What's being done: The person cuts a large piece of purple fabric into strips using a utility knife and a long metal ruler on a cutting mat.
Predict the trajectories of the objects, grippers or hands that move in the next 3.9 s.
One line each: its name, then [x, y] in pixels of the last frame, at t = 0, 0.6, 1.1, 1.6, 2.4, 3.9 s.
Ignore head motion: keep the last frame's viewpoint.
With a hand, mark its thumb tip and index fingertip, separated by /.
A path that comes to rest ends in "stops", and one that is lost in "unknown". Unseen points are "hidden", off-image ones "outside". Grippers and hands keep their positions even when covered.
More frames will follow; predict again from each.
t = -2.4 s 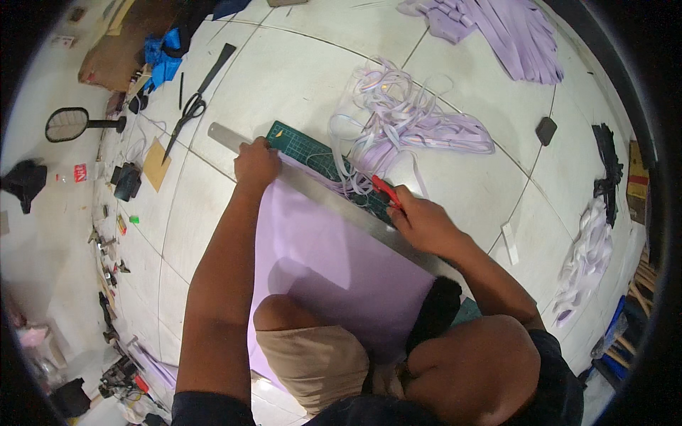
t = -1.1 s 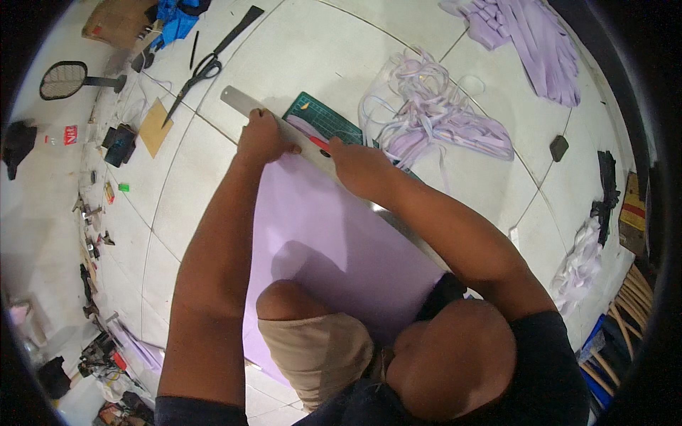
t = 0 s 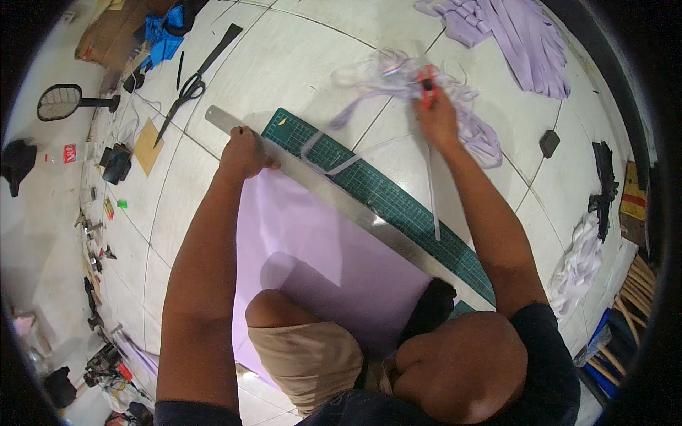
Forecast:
red utility knife: [427, 87] [366, 137] [335, 175] [330, 185] [444, 77] [559, 262]
long metal ruler: [341, 201] [340, 204] [325, 196] [316, 190] [345, 211] [382, 229]
tangle of thin purple fabric trimmings: [416, 96] [427, 100] [427, 100] [427, 100] [431, 102] [573, 283]
left hand: [266, 170]/[242, 136] [269, 166]/[245, 141] [266, 170]/[242, 137] [266, 170]/[241, 138] [269, 166]/[251, 143] [288, 190]/[258, 168]
right hand: [404, 105]/[414, 101] [373, 154]/[380, 143] [350, 193]/[358, 181] [352, 209]/[351, 197] [420, 96]/[437, 85] [552, 273]/[556, 272]

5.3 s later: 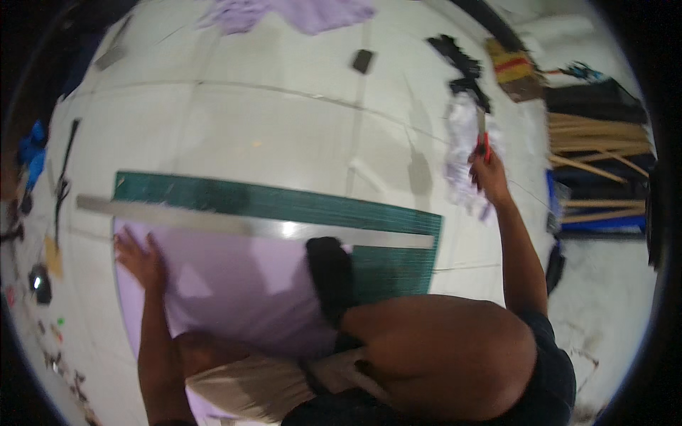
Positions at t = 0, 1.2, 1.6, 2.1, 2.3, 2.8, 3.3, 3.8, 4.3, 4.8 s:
red utility knife: [483, 141] [372, 240] [373, 235] [376, 232] [374, 233] [405, 167] [387, 70] [407, 74] [398, 86] [394, 174]
long metal ruler: [261, 227] [236, 233] [224, 232] [239, 232] [238, 235] [268, 240] stops
left hand: [146, 237]/[123, 228] [159, 232]/[133, 225] [167, 231]/[133, 221] [169, 227]/[134, 220] [168, 231]/[132, 222] [157, 229]/[125, 225] [148, 238]/[120, 236] [151, 237]/[123, 235] [150, 235]/[121, 234] [154, 228]/[125, 228]
right hand: [469, 159]/[472, 158] [372, 256]/[379, 242] [370, 257]/[379, 240] [371, 253]/[380, 238] [370, 252]/[381, 238] [394, 176]/[402, 173] [390, 72]/[390, 85] [403, 75]/[407, 77] [392, 97]/[395, 87] [382, 193]/[396, 176]

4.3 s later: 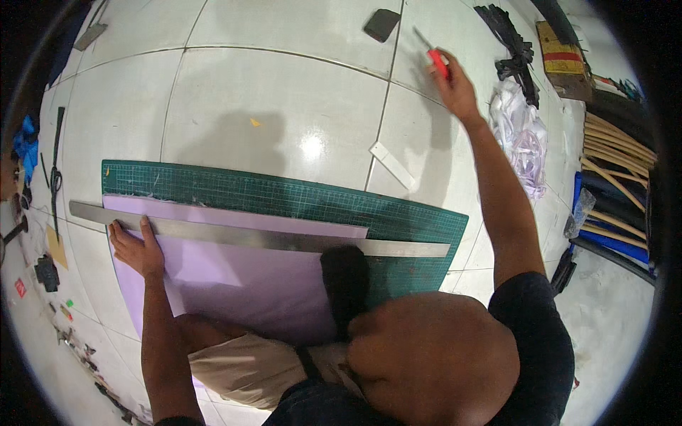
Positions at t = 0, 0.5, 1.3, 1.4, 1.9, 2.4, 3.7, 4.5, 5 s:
red utility knife: [436, 59] [419, 164] [417, 169] [409, 169] [397, 170] [394, 170] [165, 100] [120, 125] [123, 122]
short metal ruler: [392, 165] [392, 165] [383, 203] [380, 204] [374, 206] [373, 206] [166, 152] [130, 161] [134, 162]
left hand: [142, 220]/[113, 222] [146, 214]/[116, 215] [149, 217]/[114, 211] [151, 220]/[114, 210] [153, 222]/[114, 208] [153, 223]/[114, 212] [171, 224]/[122, 214] stops
right hand: [427, 71]/[433, 59] [402, 185]/[420, 166] [393, 193]/[395, 175] [390, 193]/[390, 176] [381, 193]/[378, 175] [379, 192]/[377, 175] [161, 136]/[170, 118] [119, 153]/[126, 135] [122, 150]/[128, 134]

